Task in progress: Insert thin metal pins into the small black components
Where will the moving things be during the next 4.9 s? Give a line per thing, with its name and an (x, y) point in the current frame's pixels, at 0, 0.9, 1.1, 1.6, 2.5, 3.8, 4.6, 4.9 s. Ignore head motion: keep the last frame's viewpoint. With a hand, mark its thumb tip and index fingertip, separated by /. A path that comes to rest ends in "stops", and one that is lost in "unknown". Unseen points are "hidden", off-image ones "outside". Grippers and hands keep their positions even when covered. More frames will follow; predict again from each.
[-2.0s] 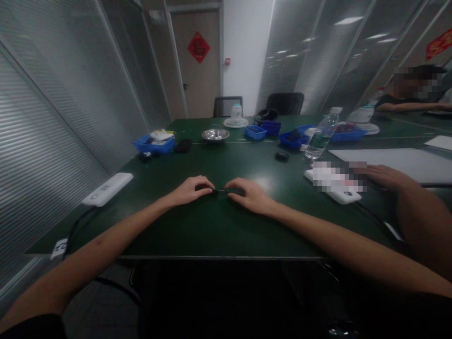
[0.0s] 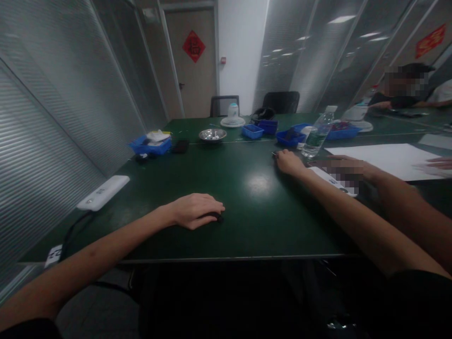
thin metal-tipped screwdriver: (275, 157) hidden hidden (253, 159) (255, 160) (255, 160) (255, 159) (233, 181)
small black component: (219, 218) (201, 196) (179, 174) (164, 169) (164, 169) (166, 168) (169, 169) (205, 182)
rounded black case: (275, 153) (269, 144) stops
left hand: (214, 221)/(225, 216) (195, 200)/(205, 195) (178, 178)/(182, 172) (157, 168)/(161, 162) (154, 167)/(153, 165) (165, 167)/(166, 164) (171, 171)/(171, 167) (203, 184)/(206, 180)
right hand: (278, 160)/(278, 158) (272, 148)/(272, 148) (269, 149)/(269, 147) (254, 164)/(254, 162) (256, 164)/(256, 162) (256, 164)/(256, 163) (254, 164)/(252, 159) (236, 186)/(232, 179)

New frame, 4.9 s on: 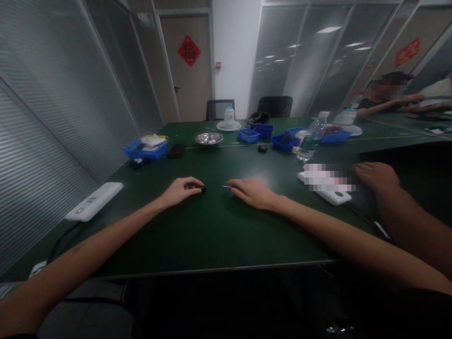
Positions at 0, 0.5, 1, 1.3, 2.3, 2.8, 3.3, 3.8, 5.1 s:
thin metal-tipped screwdriver: (231, 186) (229, 199) (228, 198) (227, 199) (233, 184) (233, 187) stops
small black component: (202, 188) (213, 202) (213, 201) (214, 203) (207, 186) (157, 175) (155, 174) (155, 174) (160, 176)
left hand: (200, 190)/(202, 186) (213, 202)/(216, 199) (214, 202)/(216, 199) (214, 204)/(217, 200) (206, 187)/(209, 184) (159, 175)/(163, 173) (156, 175)/(161, 172) (155, 175)/(160, 173) (164, 177)/(162, 173)
right hand: (234, 192)/(229, 184) (229, 205)/(225, 199) (228, 205)/(225, 198) (227, 206)/(224, 200) (233, 186)/(233, 186) (232, 188)/(232, 188) (232, 189)/(232, 189) stops

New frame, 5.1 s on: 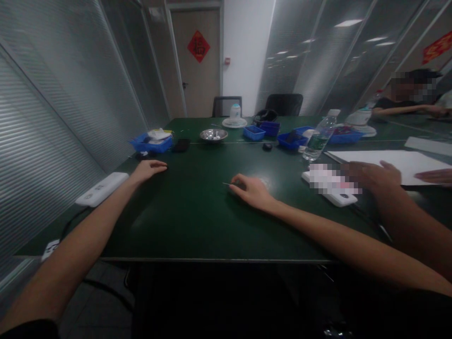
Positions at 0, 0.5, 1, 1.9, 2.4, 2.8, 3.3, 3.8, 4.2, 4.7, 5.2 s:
thin metal-tipped screwdriver: (232, 185) (230, 191) (229, 194) (232, 183) (235, 181) (234, 184) (233, 184) (234, 184) (233, 184) (232, 185) (230, 191)
small black component: (164, 169) (212, 192) (214, 195) (215, 193) (213, 191) (174, 169) (167, 166) (167, 167) (167, 167) (174, 169) (212, 191)
left hand: (168, 169)/(166, 166) (210, 194)/(213, 189) (213, 195)/(215, 193) (214, 197)/(218, 186) (212, 192)/(217, 189) (176, 169)/(178, 168) (168, 166)/(169, 164) (166, 168)/(165, 158) (167, 168)/(166, 157) (176, 171)/(176, 163) (210, 192)/(216, 179)
right hand: (232, 187)/(233, 185) (228, 197)/(227, 190) (229, 200)/(227, 193) (231, 187)/(231, 184) (233, 184)/(233, 182) (233, 186)/(232, 184) (232, 187)/(232, 184) (232, 187)/(232, 184) (232, 187)/(232, 185) (232, 189)/(231, 185) (229, 197)/(226, 190)

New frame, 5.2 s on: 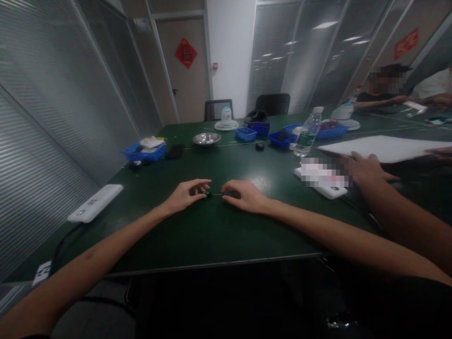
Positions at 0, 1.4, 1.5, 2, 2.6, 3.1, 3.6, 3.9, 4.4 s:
small black component: (208, 195) (213, 201) (213, 201) (195, 187) (158, 178) (158, 178) (158, 178) (162, 179) (209, 196)
left hand: (207, 196)/(211, 183) (213, 204)/(216, 188) (213, 204)/(216, 190) (193, 189)/(198, 186) (151, 181)/(150, 177) (157, 174)/(155, 174) (159, 177)/(160, 174) (163, 180)/(164, 177) (207, 197)/(211, 194)

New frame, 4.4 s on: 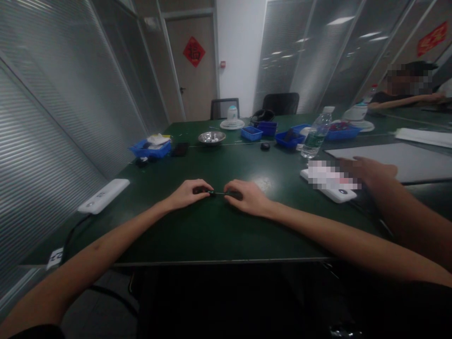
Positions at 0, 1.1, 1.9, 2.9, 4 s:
thin metal-tipped screwdriver: (228, 194) (226, 196) (232, 185) stops
small black component: (212, 194) (215, 198) (217, 195) (163, 171) (157, 172)
tiny green circuit board: hidden (216, 197) (220, 188) hidden hidden
left hand: (210, 195)/(214, 192) (212, 200)/(218, 197) (215, 198)/(219, 195) (165, 172)/(165, 169) (159, 173)/(160, 165)
right hand: (228, 199)/(225, 193) (225, 202)/(222, 197) (230, 187)/(230, 185) (230, 190)/(230, 187) (230, 191)/(229, 188)

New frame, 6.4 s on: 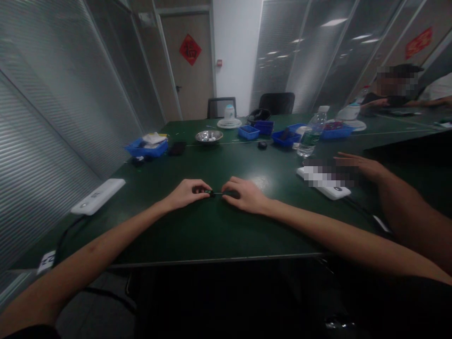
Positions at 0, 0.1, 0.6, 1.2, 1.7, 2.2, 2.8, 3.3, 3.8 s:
left hand: (210, 196)/(212, 192) (210, 196)/(212, 192) (210, 196)/(215, 193) (210, 198)/(217, 193) (212, 197)/(216, 187) (212, 197)/(214, 193) (213, 199)/(215, 196) (212, 199)/(214, 195) (211, 197)/(216, 179)
right hand: (226, 198)/(223, 193) (225, 198)/(223, 193) (225, 198)/(223, 193) (224, 201)/(220, 195) (227, 189)/(227, 187) (226, 198)/(225, 195) (224, 199)/(222, 195) (226, 199)/(225, 196) (226, 190)/(225, 187)

